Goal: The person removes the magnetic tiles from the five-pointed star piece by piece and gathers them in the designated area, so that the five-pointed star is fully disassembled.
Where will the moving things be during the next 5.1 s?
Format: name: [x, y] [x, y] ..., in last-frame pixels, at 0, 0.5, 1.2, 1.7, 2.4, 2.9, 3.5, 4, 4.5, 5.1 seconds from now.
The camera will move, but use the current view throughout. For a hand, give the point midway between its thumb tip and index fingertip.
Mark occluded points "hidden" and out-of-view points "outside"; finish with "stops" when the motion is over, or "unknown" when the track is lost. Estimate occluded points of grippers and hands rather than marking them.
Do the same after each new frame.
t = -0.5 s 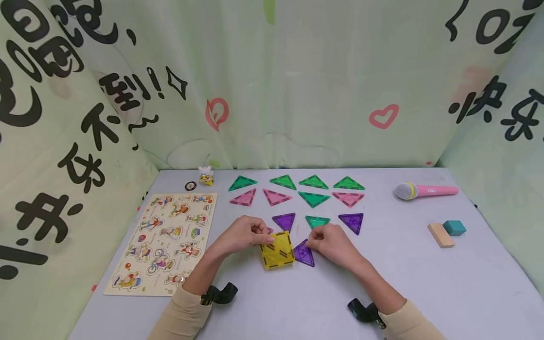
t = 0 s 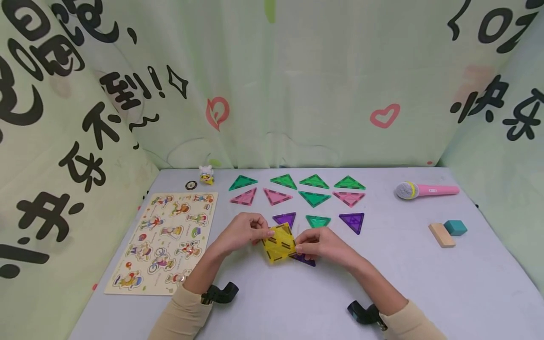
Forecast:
yellow triangular magnetic tile: [281, 236] [283, 230] [257, 213] [239, 214] [236, 215] stops
yellow triangular magnetic tile: [275, 250] [280, 247] [279, 250] [279, 249] [279, 250] [280, 250] [281, 245] [283, 244] [273, 238] [238, 235]
left hand: [277, 232] [279, 228] [253, 213] [236, 214] [232, 217] [232, 212] [267, 223] [280, 232] [269, 228] [234, 226]
right hand: [302, 245] [299, 242] [300, 246] [300, 245] [300, 245] [300, 245] [302, 241] [302, 239] [307, 237] [317, 238]

